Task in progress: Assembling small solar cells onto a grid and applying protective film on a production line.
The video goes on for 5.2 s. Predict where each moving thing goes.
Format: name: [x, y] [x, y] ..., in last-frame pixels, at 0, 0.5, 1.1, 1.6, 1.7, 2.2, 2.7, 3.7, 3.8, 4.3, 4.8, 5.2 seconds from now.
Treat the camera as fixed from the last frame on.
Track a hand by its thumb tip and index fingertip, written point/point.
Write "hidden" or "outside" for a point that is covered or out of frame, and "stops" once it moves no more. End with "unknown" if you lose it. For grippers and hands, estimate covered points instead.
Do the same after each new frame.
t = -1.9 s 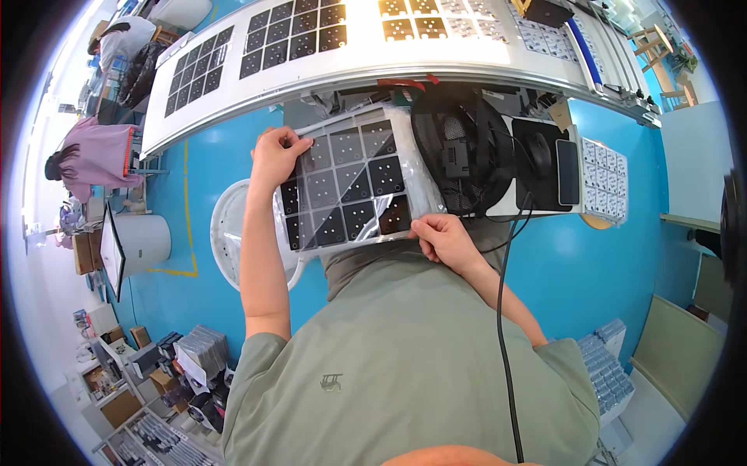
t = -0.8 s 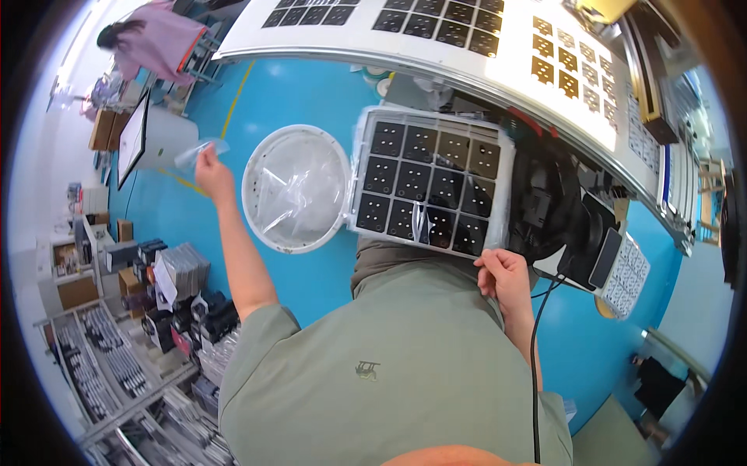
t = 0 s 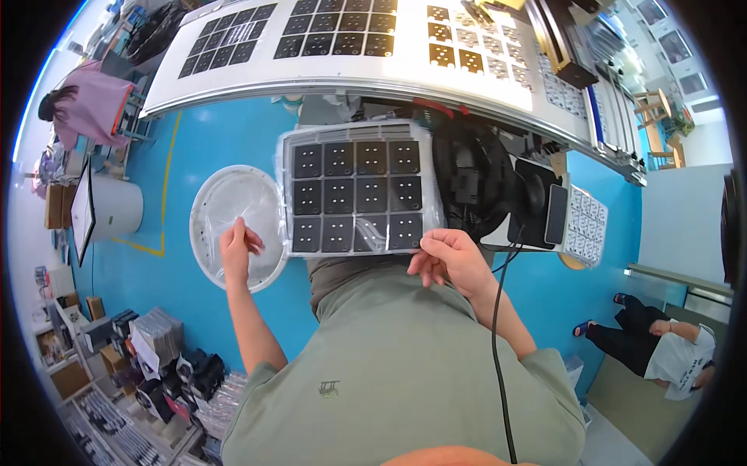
clear sheet with twelve black cells: [356, 196] [357, 200] [337, 174] [339, 174] [346, 169] [348, 174] [343, 176] [332, 171] [332, 171] [337, 173] stops
left hand: [242, 220]/[258, 236] [278, 225]/[314, 210] [267, 191]/[281, 167] [266, 187]/[274, 158] [273, 181]/[283, 151] [275, 188]/[282, 158] [272, 185]/[281, 157] [264, 185]/[275, 159] [264, 185]/[274, 160] [267, 187]/[276, 159] [270, 182]/[279, 154] [269, 181]/[280, 154]
right hand: [429, 239]/[421, 256] [426, 252]/[417, 267] [545, 251]/[542, 258] [643, 128]/[647, 131] [637, 131]/[646, 136] [624, 125]/[631, 142] [621, 121]/[630, 139] [620, 123]/[627, 139] [621, 123]/[628, 139] [621, 123]/[629, 141] [637, 123]/[644, 130] [647, 239]/[652, 250]

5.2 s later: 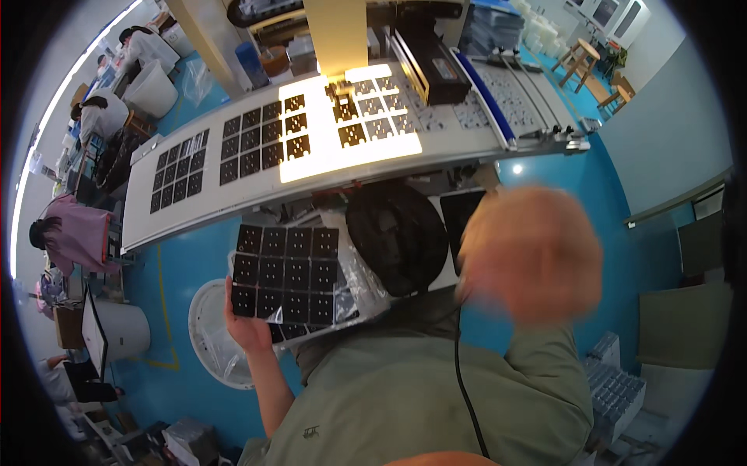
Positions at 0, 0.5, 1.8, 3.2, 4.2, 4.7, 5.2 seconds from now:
right hand: [480, 266]/[467, 284] [360, 433]/[359, 444] [560, 88]/[564, 89] [532, 105]/[553, 114] stops

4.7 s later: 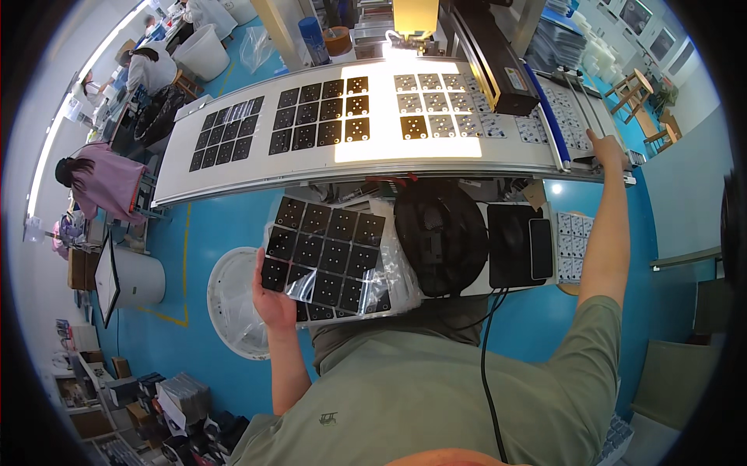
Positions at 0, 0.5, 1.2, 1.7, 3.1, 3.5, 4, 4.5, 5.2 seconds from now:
clear sheet with twelve black cells: [322, 253] [323, 253] [319, 254] [321, 252] [323, 251] [322, 250] [323, 250] [320, 252] [200, 248]
translucent sheet with pale patterned squares: [559, 118] [559, 118] [566, 120] [569, 120] [676, 189] [613, 244] [580, 249] [574, 247] [572, 252]
left hand: [260, 270]/[268, 247] [260, 270]/[267, 246] [259, 272]/[265, 248] [257, 270]/[266, 246] [260, 268]/[268, 246] [257, 269]/[267, 246] [258, 266]/[268, 244] [256, 273]/[264, 249] [153, 291]/[152, 262]
right hand: [591, 130]/[609, 145] [591, 131]/[608, 147] [588, 130]/[606, 143] [588, 133]/[604, 146] [696, 192]/[697, 192] [651, 246]/[650, 244] [612, 265]/[613, 264] [610, 263]/[617, 266] [600, 226]/[596, 223]

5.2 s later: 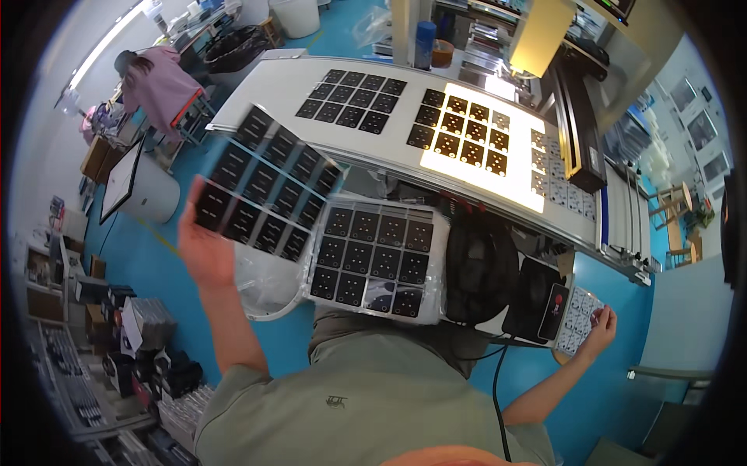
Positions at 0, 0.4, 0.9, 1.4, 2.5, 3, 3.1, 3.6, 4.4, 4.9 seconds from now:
clear sheet with twelve black cells: [268, 186] [209, 93] [268, 93] [268, 89] stops
left hand: [190, 207]/[202, 178] [167, 95]/[179, 79] [218, 105]/[214, 115] [265, 116]/[239, 112] [365, 355]/[399, 330] [267, 379]/[274, 403] [252, 375]/[257, 396] [272, 367]/[276, 368] [231, 332]/[240, 309] [220, 342]/[228, 324]
right hand: [610, 309]/[608, 306] [585, 302]/[580, 302] [586, 311]/[581, 311] [576, 296]/[571, 295] [413, 239]/[418, 237] [376, 230]/[390, 233] [377, 230]/[389, 232] [346, 219]/[357, 222] [323, 201]/[335, 207] [325, 197]/[336, 204]

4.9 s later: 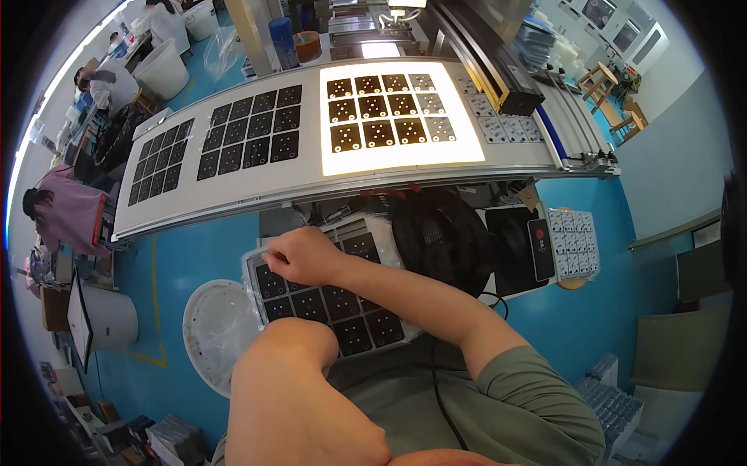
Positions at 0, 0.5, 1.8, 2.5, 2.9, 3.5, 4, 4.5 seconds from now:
left hand: outside outside outside outside outside [428, 415]/outside outside outside
right hand: [272, 259]/[287, 259] [273, 256]/[290, 258] [276, 263]/[292, 260] [282, 269]/[301, 267] [279, 269]/[295, 267] stops

